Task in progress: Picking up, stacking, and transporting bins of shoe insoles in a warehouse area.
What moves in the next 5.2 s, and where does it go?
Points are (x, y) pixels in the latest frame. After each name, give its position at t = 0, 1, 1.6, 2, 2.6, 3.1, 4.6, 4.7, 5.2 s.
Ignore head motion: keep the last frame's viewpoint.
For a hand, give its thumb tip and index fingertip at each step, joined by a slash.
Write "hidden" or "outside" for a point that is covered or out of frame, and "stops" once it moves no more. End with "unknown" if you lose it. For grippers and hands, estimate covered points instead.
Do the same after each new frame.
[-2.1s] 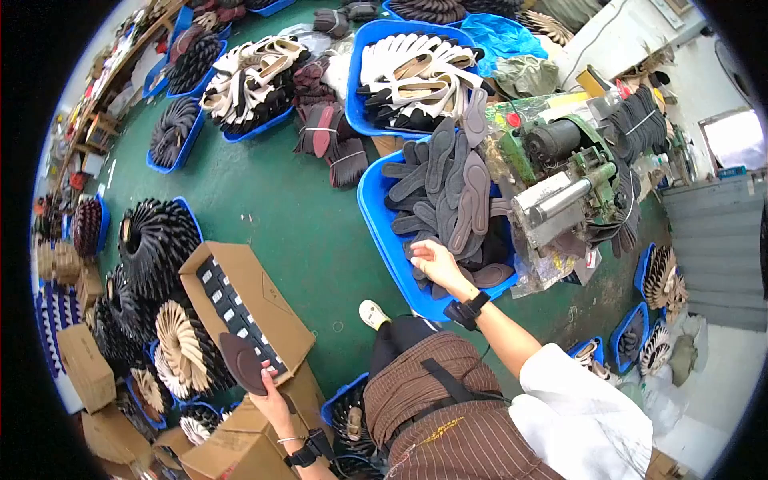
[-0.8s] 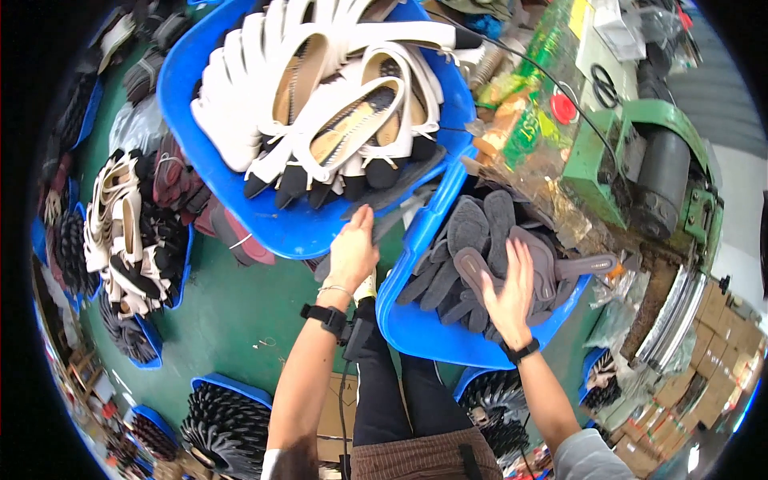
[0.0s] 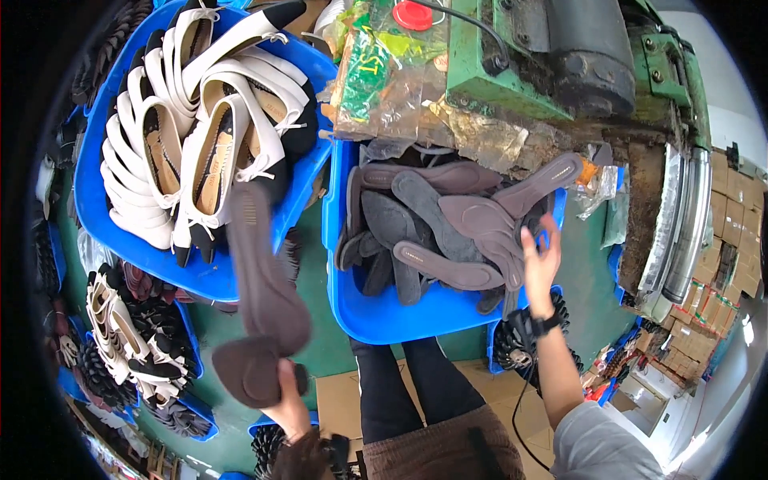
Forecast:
blue plastic bin full of insoles: (442, 238) (440, 238) (433, 299) (462, 330) (546, 315) (545, 323) (534, 362) stops
brown padded insole: (254, 370) (310, 248) (273, 353) (329, 410) (564, 279) (565, 292) (649, 201) (622, 202) hidden
brown padded insole: (264, 270) hidden hidden hidden hidden hidden (667, 150) (667, 150) (619, 156)
left hand: (284, 364)/(271, 349) (332, 270)/(321, 261) (313, 378)/(299, 364) (387, 355)/(363, 331) (555, 307)/(548, 290) (561, 299)/(559, 293) (637, 341)/(619, 350) (636, 342)/(618, 351) (634, 328)/(617, 337)
right hand: (526, 231)/(546, 218) (544, 240)/(550, 243) (549, 300)/(549, 299) (534, 346)/(534, 349) (550, 372)/(542, 370) (521, 380)/(521, 378) (660, 190)/(647, 185) (646, 195)/(636, 196) (623, 157)/(619, 145)

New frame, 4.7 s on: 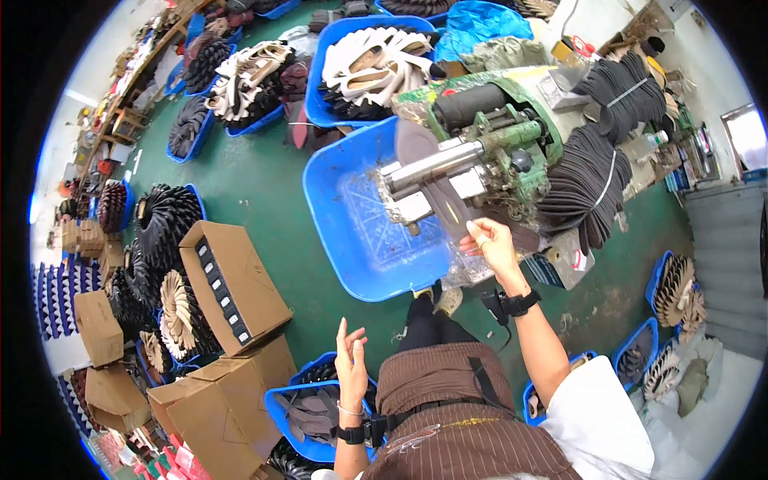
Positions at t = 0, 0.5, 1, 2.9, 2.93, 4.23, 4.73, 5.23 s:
brown padded insole: (523, 239) (494, 238) (446, 189) hidden hidden hidden hidden hidden
tied bundle of dark insoles: (584, 186) (584, 186) (584, 186) (606, 192) (601, 191) (594, 193) (583, 198) (580, 195)
stack of brown insoles: hidden hidden hidden hidden hidden hidden (630, 198) (692, 186)
left hand: (358, 341)/(343, 320) (369, 296)/(354, 270) (404, 291)/(399, 263) (549, 176)/(565, 192) (550, 174)/(563, 192) (597, 188)/(592, 184) (605, 206)/(601, 196) (670, 202)/(661, 176)
right hand: (469, 225)/(464, 228) (504, 256)/(509, 250) (454, 223)/(461, 228) (644, 185)/(649, 171) (637, 186)/(644, 173) (597, 183)/(624, 170) (654, 203)/(642, 204) (684, 189)/(714, 201)

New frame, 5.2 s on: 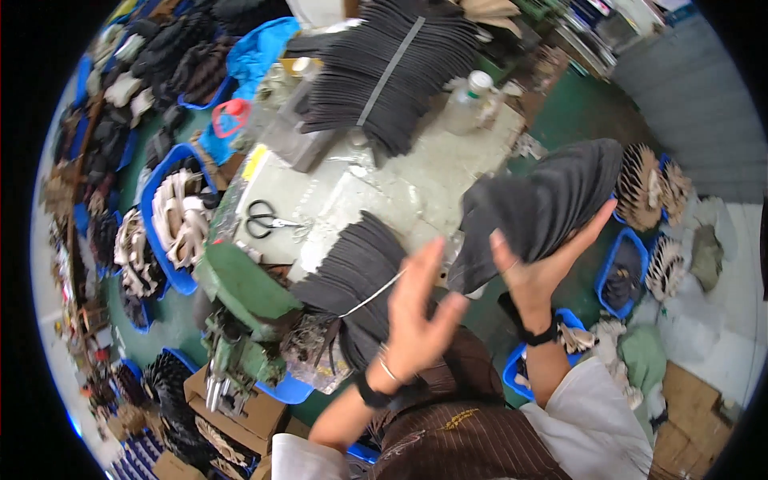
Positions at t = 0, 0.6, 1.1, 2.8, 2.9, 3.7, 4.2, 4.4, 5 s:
stack of brown insoles: (534, 210) (262, 446) (252, 454) (249, 452) (250, 452) (246, 448) (252, 446) stops
left hand: (461, 296)/(432, 245) (334, 458)/(243, 443) (266, 469)/(242, 452) (259, 466)/(242, 443) (260, 466)/(242, 443) (249, 456)/(237, 454) (255, 455)/(243, 448) unknown
right hand: (503, 240)/(617, 205) (313, 471)/(276, 462) (264, 466)/(248, 447) (259, 465)/(247, 446) (259, 464)/(249, 446) (271, 409)/(263, 395) (264, 405)/(255, 392) (257, 417)/(246, 405) (258, 401)/(260, 397)

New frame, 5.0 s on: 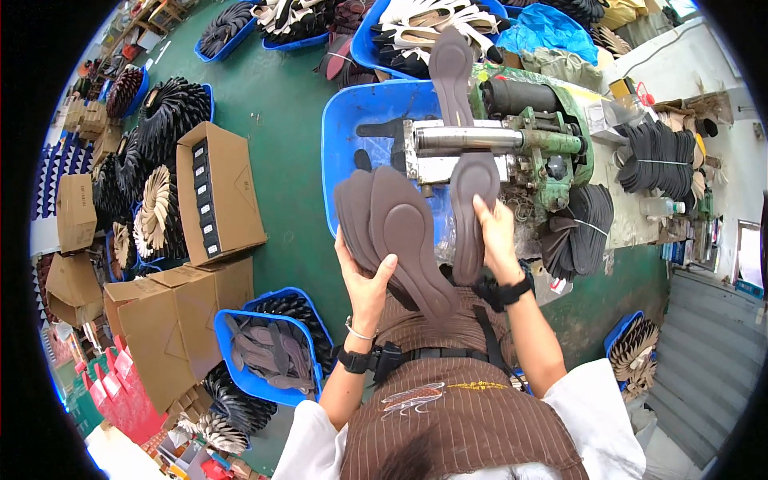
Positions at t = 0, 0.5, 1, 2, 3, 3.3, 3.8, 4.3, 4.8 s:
stack of brown insoles: (390, 238) (407, 229) (355, 241) (365, 262) (414, 225) (382, 238) (367, 246) (383, 245) (397, 243)
left hand: (397, 255)/(344, 222) (403, 250)/(363, 221) (348, 248)/(326, 228) (318, 272)/(356, 246) (417, 250)/(396, 227) (385, 240)/(375, 223) (354, 249)/(363, 230) (374, 254)/(379, 235) (400, 251)/(393, 227)
right hand: (477, 200)/(469, 200) (429, 253)/(445, 225) (472, 239)/(485, 214) (483, 203)/(486, 184) (433, 255)/(462, 216) (481, 244)/(495, 223) (471, 232)/(480, 213) (478, 190)/(479, 176) (438, 242)/(437, 249)

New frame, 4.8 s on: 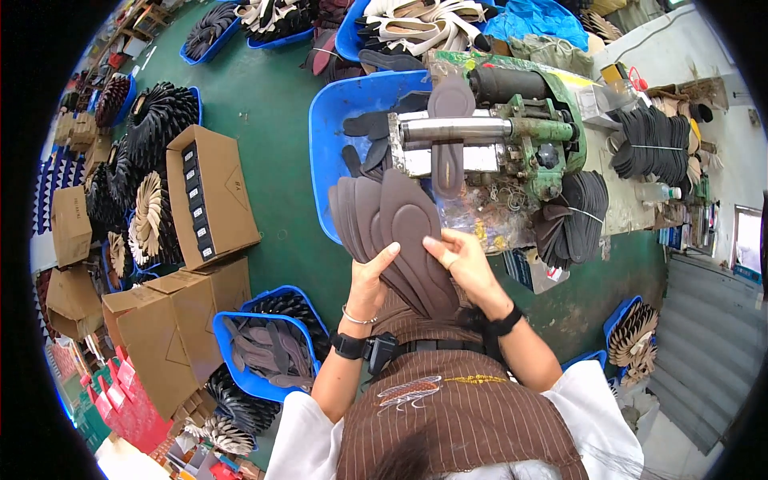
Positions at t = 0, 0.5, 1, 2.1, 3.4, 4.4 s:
stack of brown insoles: (390, 238) (396, 233) (397, 231) (453, 215) hidden hidden
left hand: (393, 246)/(386, 220) (398, 236)/(404, 218) (379, 218)/(405, 210) (427, 253)/(430, 255) (599, 221)/(603, 207) (585, 220)/(588, 213)
right hand: (433, 235)/(432, 242) (465, 215)/(464, 215) (472, 172)/(470, 182) (457, 214)/(452, 210) (585, 214)/(578, 205) (577, 215)/(581, 200)

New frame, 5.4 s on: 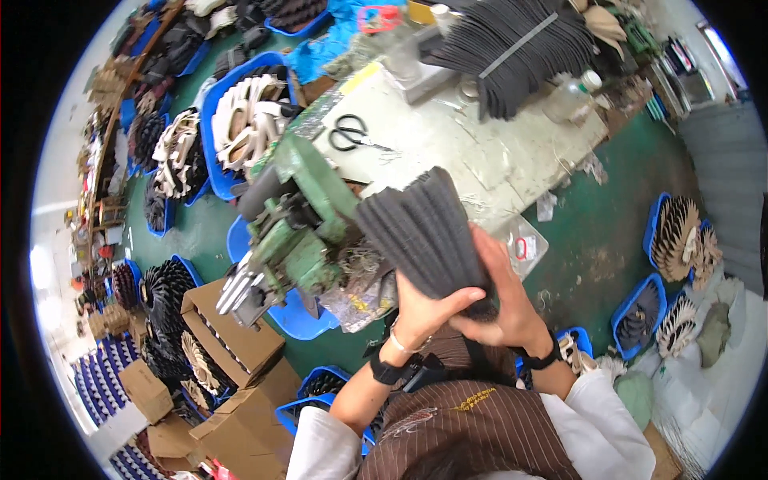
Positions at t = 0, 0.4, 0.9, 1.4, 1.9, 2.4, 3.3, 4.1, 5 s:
stack of brown insoles: (426, 240) (269, 355) (243, 385) (258, 372) (241, 372) (258, 368) (261, 361) (268, 358) (286, 339)
left hand: (478, 294)/(429, 234) (302, 384)/(288, 355) (239, 394)/(245, 368) (254, 380)/(260, 366) (240, 375)/(243, 350) (252, 372)/(262, 355) (260, 364)/(262, 348) (264, 358)/(268, 344) (260, 355)/(271, 338)
right hand: (460, 319)/(474, 234) (307, 401)/(299, 351) (305, 353)/(300, 340) (270, 324)/(273, 317) (292, 352)/(286, 328) (288, 318)/(289, 310) (266, 324)/(274, 327) (278, 342)/(284, 338) (287, 341)/(291, 341)

